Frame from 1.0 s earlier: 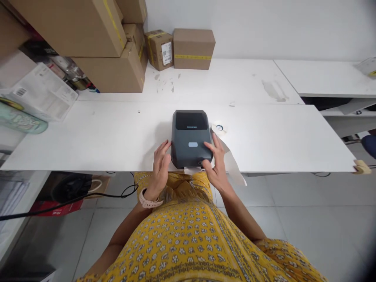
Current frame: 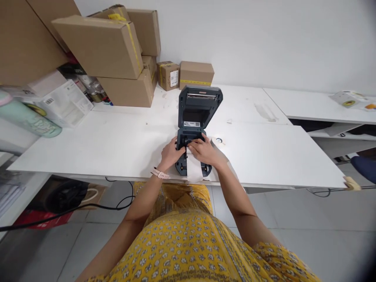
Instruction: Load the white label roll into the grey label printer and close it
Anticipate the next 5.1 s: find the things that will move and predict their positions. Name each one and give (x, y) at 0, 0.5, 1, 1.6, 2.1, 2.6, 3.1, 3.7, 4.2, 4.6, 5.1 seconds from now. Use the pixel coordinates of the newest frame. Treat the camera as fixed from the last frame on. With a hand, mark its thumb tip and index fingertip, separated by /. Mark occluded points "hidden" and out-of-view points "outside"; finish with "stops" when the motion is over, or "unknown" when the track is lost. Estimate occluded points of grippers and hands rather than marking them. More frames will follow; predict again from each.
full white label roll: (219, 142) (219, 142) (219, 142) (219, 142) (219, 142) (217, 142) (212, 142) (192, 146) stops
nearly empty label roll: (193, 147) (204, 155) (260, 160) (242, 159) stops
left hand: (184, 147)/(180, 137) (179, 147)/(178, 132) (180, 147)/(178, 128) (179, 147)/(179, 126) (179, 147)/(179, 126) (179, 148)/(180, 126) (178, 149)/(179, 126) (178, 148)/(179, 128) (178, 147)/(178, 128) (178, 146)/(179, 128) (179, 147)/(179, 132)
right hand: (189, 146)/(186, 148) (205, 158)/(197, 148) (258, 161)/(263, 153) (241, 163)/(241, 153) (236, 147)/(238, 134) (214, 152)/(212, 139) (206, 151)/(203, 138) (188, 153)/(186, 140) (189, 173)/(183, 158) (188, 182)/(184, 162) (190, 181)/(184, 164)

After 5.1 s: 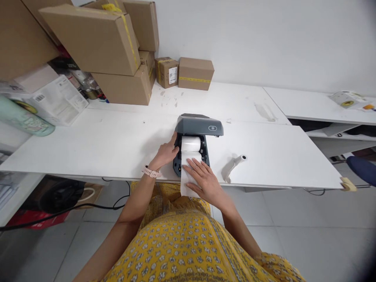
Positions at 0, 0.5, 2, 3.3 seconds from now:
left hand: (177, 147)/(177, 132) (163, 141)/(158, 129) (188, 158)/(168, 141) (171, 171)/(171, 179)
right hand: (188, 182)/(182, 166) (191, 190)/(183, 176) (206, 162)/(212, 149) (198, 166)/(194, 159)

